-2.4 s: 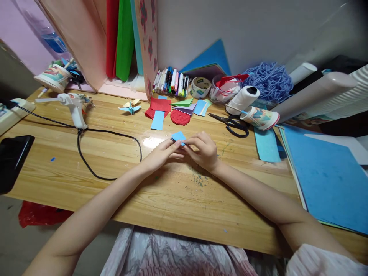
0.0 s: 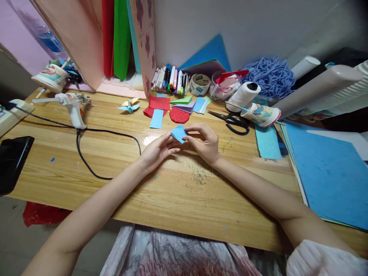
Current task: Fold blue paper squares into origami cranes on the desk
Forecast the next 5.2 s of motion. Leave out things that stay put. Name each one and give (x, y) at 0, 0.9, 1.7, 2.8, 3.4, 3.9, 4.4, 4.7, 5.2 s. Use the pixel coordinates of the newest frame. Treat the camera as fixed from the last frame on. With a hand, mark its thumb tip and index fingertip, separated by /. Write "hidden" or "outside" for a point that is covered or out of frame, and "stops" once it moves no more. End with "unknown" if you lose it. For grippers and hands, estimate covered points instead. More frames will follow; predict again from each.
folded blue origami paper: (179, 134) (179, 144) (180, 141) (178, 146) (179, 149) (179, 150) (183, 151) (183, 149) (181, 148)
left hand: (172, 133)/(181, 132) (175, 144)/(177, 144) (176, 140)/(178, 140) (175, 144)/(173, 149) (177, 140)/(174, 150) (175, 141)/(173, 151) (177, 144)/(175, 152) (175, 142)/(172, 151) (174, 142)/(172, 150)
right hand: (185, 138)/(186, 131) (185, 146)/(175, 137) (183, 137)/(182, 135) (180, 146)/(183, 153) (180, 146)/(182, 150) (179, 145)/(180, 150) (176, 145)/(179, 145) stops

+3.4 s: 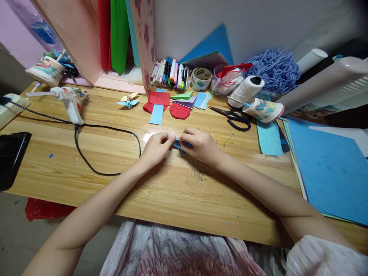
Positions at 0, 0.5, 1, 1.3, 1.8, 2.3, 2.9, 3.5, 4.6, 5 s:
left hand: (177, 136)/(174, 147) (175, 137)/(173, 147) (177, 140)/(175, 148) (175, 138)/(172, 147) (174, 138)/(172, 146) (175, 137)/(172, 145) (175, 139)/(171, 145) (174, 139)/(170, 146) (171, 135)/(166, 145) (180, 137)/(178, 147)
right hand: (180, 142)/(182, 146) (179, 141)/(180, 146) (177, 141)/(179, 141) (176, 140)/(179, 139) (177, 140)/(178, 140) (176, 144)/(176, 141) (179, 139)/(179, 143) (179, 143)/(179, 143) (182, 135)/(180, 135) (179, 137)/(180, 138)

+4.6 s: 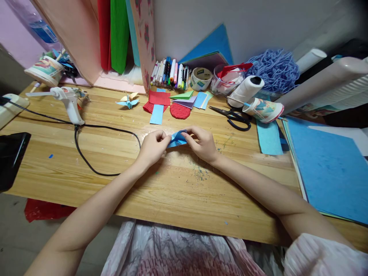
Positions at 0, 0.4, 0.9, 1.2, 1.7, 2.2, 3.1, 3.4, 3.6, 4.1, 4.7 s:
folded blue origami paper: (178, 140) (179, 150) (177, 152) (180, 154) (177, 153) (182, 156) (181, 155) (180, 157) (181, 157) stops
left hand: (171, 135)/(166, 145) (181, 137)/(178, 146) (182, 142)/(171, 153) (183, 144)/(182, 151) (182, 142)/(179, 151) (184, 148)/(181, 151) (181, 147)/(176, 150) (178, 146)/(174, 151) (180, 146)/(175, 152) (185, 140)/(181, 152) (185, 141)/(181, 151)
right hand: (182, 135)/(180, 135) (180, 137)/(180, 138) (180, 137)/(178, 140) (180, 137)/(175, 139) (179, 140)/(178, 140) (183, 141)/(181, 143) (178, 144)/(174, 140) (175, 145)/(175, 143) (175, 144)/(177, 144) (181, 138)/(177, 139) (181, 137)/(176, 138)

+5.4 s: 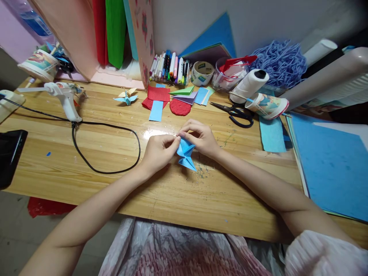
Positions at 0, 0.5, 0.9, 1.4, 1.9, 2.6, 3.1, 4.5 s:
folded blue origami paper: (186, 153) (184, 155) (183, 153) (182, 152) (183, 154) (184, 150) (186, 145) (187, 150)
left hand: (181, 139)/(173, 154) (181, 141)/(177, 153) (179, 140)/(180, 146) (179, 141)/(180, 148) (179, 142)/(179, 148) (181, 140)/(179, 151) (185, 137)/(179, 149) (183, 142)/(171, 155)
right hand: (180, 134)/(178, 137) (177, 137)/(179, 140) (178, 134)/(178, 137) (177, 137)/(177, 139) (179, 136)/(178, 140) (178, 134)/(181, 137) (182, 130)/(184, 130) (179, 136)/(182, 137)

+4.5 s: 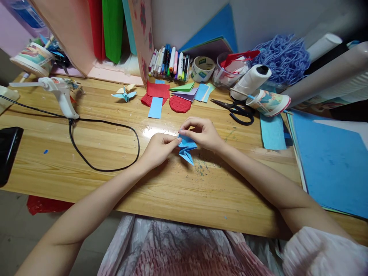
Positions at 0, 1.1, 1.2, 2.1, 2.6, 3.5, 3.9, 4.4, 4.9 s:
folded blue origami paper: (187, 147) (185, 147) (186, 147) (183, 152) (182, 154) (183, 148) (183, 141) (187, 138) (184, 140)
left hand: (183, 140)/(171, 153) (179, 138)/(179, 149) (180, 138)/(180, 147) (181, 137)/(178, 150) (180, 139)/(180, 148) (181, 141)/(169, 153) (181, 129)/(183, 142) (181, 137)/(182, 133) (180, 138)/(180, 138)
right hand: (179, 133)/(181, 135) (180, 131)/(181, 134) (180, 130)/(182, 134) (178, 135)/(180, 137) (179, 137)/(179, 138) (184, 132)/(183, 135) (184, 129)/(186, 131) (183, 124)/(187, 126) (180, 130)/(183, 131)

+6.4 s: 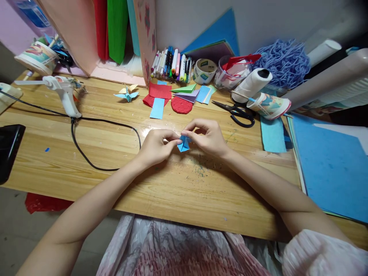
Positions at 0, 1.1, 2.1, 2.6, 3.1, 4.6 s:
folded blue origami paper: (184, 143) (181, 139) (177, 137) (181, 133) (182, 134) (180, 142)
left hand: (181, 141)/(182, 143) (178, 132)/(178, 132) (173, 125)/(170, 128) (173, 128)/(173, 125) (174, 129)/(171, 128) (178, 133)/(177, 137)
right hand: (181, 134)/(183, 135) (181, 132)/(181, 132) (190, 121)/(177, 128) (180, 133)/(175, 127) (181, 133)/(176, 134) (182, 139)/(181, 141)

